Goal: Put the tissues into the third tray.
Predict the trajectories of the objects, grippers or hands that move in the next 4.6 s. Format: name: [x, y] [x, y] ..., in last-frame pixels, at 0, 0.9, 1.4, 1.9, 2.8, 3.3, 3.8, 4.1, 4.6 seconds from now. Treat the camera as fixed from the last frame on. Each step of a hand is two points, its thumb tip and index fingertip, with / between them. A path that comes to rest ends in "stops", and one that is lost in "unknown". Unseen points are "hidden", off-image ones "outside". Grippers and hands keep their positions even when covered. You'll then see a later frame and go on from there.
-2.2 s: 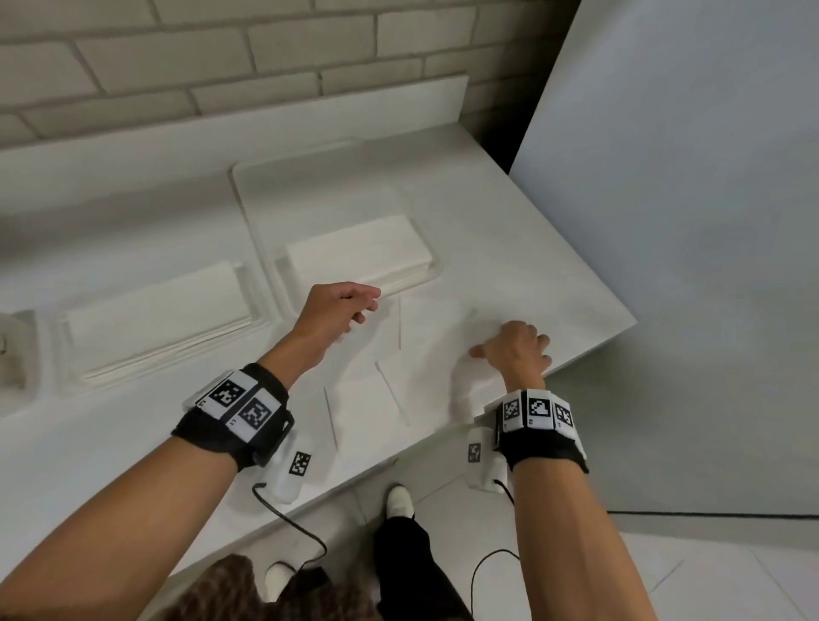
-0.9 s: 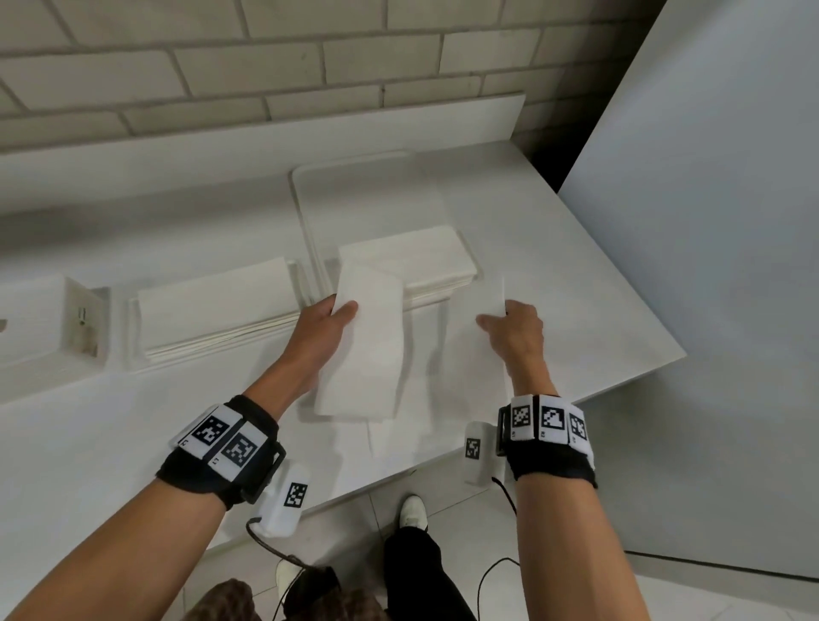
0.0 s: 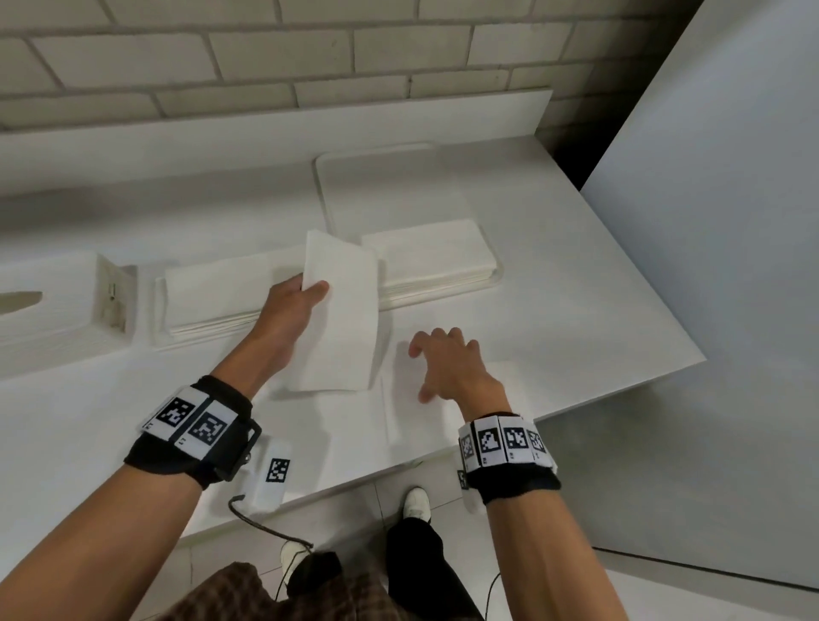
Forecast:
bunch of folded white tissues: [338, 314] [294, 311] [231, 312] [234, 309] [241, 344] [238, 353] [223, 283] [234, 268] [245, 282]
left hand: [326, 283]/[336, 275] [257, 270]/[290, 269] [213, 314]/[214, 295] [222, 327]/[211, 299] [189, 357]/[189, 341] [183, 374]/[178, 352] [156, 295]/[149, 280] [173, 274]/[166, 267] [190, 292]/[176, 298]
right hand: [423, 395]/[414, 352] [293, 269]/[315, 268] [243, 311]/[241, 293] [236, 322]/[232, 297] [290, 328]/[283, 322] [298, 346]/[289, 333] [293, 271]/[299, 256] [290, 244]/[305, 229] [302, 268]/[316, 258]

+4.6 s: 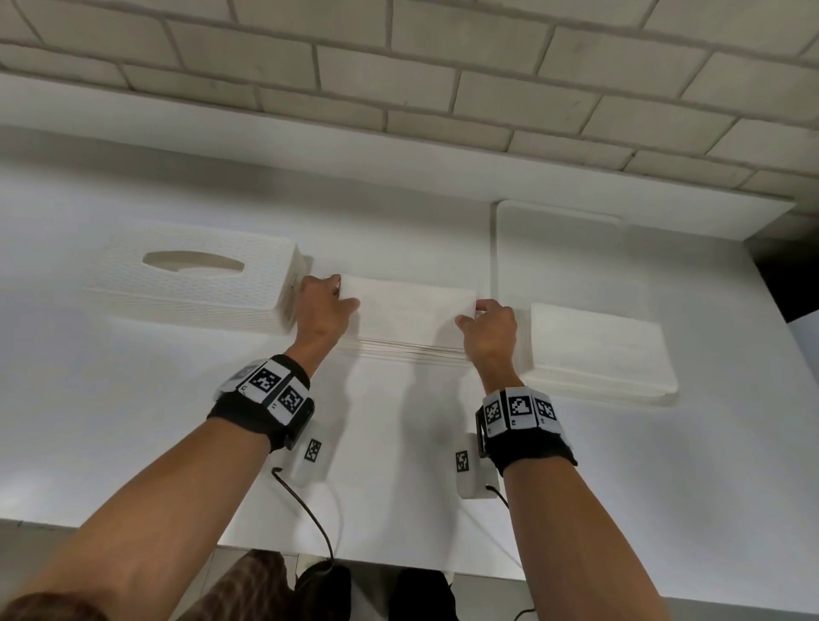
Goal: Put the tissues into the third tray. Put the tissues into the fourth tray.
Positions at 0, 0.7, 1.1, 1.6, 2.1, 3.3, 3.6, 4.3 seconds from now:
stack of white tissues: [600, 347] [600, 347] [598, 348] [598, 345] [625, 333] [387, 396] [397, 395] [413, 339]
left hand: [354, 303]/[344, 308] [551, 311]/[539, 298] [549, 329]/[540, 333] [567, 329]/[535, 325] [618, 319]/[602, 313] [320, 397]/[323, 376] [325, 409]/[326, 372] [331, 336]/[339, 316]
right hand: [460, 315]/[474, 307] [671, 328]/[676, 321] [653, 355]/[667, 347] [649, 357]/[664, 346] [659, 349]/[664, 346] [452, 410]/[450, 386] [465, 436]/[451, 394] [488, 360]/[492, 335]

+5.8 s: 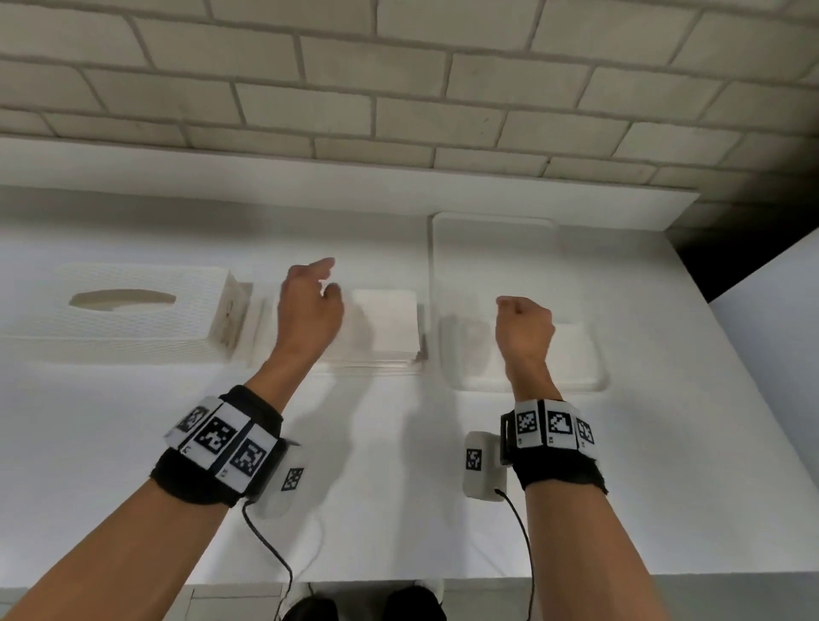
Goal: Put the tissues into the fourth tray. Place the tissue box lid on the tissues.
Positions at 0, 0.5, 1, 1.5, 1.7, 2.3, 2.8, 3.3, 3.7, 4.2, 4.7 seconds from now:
stack of white tissues: [563, 355] [563, 355] [544, 346] [594, 300] [510, 364] [283, 439] [279, 448] [305, 321] [315, 314] [317, 316] [197, 340]
left hand: [324, 284]/[323, 261] [471, 340]/[461, 339] [510, 330]/[489, 328] [548, 273]/[545, 266] [443, 329]/[436, 323] [257, 424]/[254, 398] [253, 429]/[258, 408] [286, 304]/[281, 294] [291, 306]/[284, 294] [289, 317]/[276, 325] [183, 257]/[173, 246]
right hand: [511, 306]/[486, 308] [582, 347]/[582, 347] [565, 356]/[575, 346] [620, 317]/[569, 310] [566, 323]/[514, 333] [360, 424]/[364, 406] [373, 438]/[364, 424] [417, 305]/[422, 289] [411, 314]/[405, 304] [406, 320]/[398, 324] [354, 236]/[350, 228]

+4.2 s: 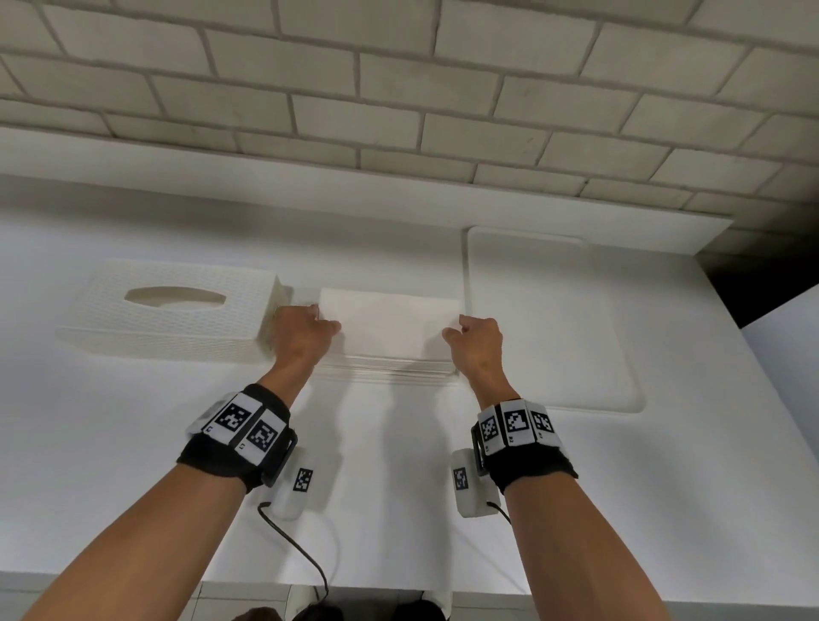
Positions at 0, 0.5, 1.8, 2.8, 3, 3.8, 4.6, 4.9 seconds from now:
stack of white tissues: [389, 325] [312, 345] [312, 345] hidden hidden hidden hidden hidden
white slotted tissue box lid: [174, 309] [174, 309] [406, 274] [382, 327] [383, 331] [374, 340] stops
left hand: [334, 323]/[324, 330] [243, 259]/[232, 248] [296, 255]/[292, 261] [301, 323]/[299, 320] [300, 329]/[310, 325] [284, 343]/[297, 332] [295, 311]/[288, 306] [298, 294]/[292, 290]
right hand: [449, 332]/[441, 335] [414, 248]/[408, 240] [479, 277]/[488, 271] [461, 344]/[455, 336] [463, 346]/[450, 344] [454, 357]/[444, 345] [455, 324]/[451, 332] [455, 309]/[449, 305]

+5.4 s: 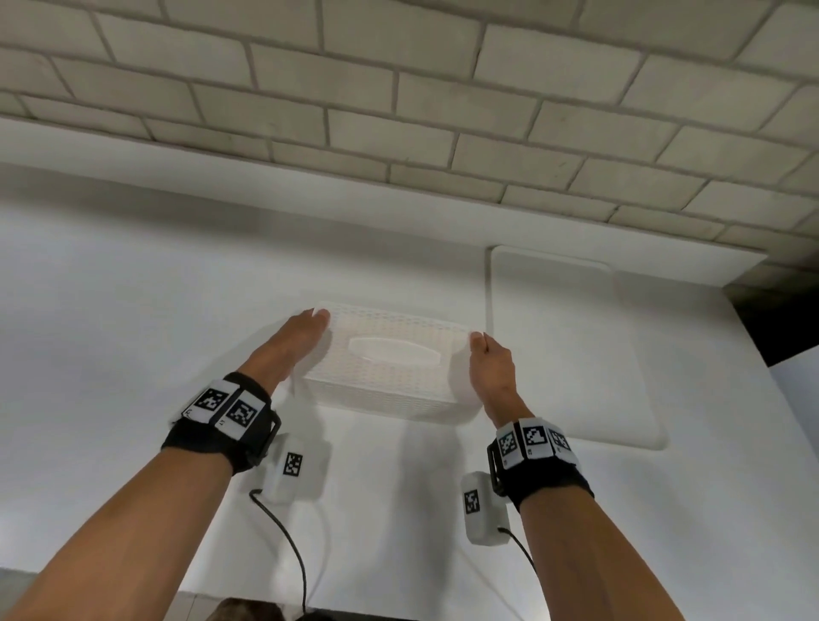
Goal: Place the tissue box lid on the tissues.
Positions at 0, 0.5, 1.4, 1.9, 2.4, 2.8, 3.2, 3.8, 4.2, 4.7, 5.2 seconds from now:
left hand: [323, 310]/[317, 310] [381, 349]/[388, 336] [377, 355]/[392, 361] [390, 358]/[390, 345] [371, 355]/[385, 363] [387, 346]/[381, 335] [380, 353]/[384, 341] [388, 352]/[391, 346] [389, 346]/[390, 340] [367, 325]/[369, 315] [295, 303]/[321, 318]
right hand: [478, 334]/[471, 358] [411, 351]/[398, 351] [411, 349]/[399, 346] [419, 350]/[405, 345] [410, 349]/[399, 348] [400, 352]/[393, 340] [395, 353]/[395, 352] [397, 351]/[395, 353] [396, 351]/[397, 347] [445, 333]/[441, 328] [505, 341]/[473, 342]

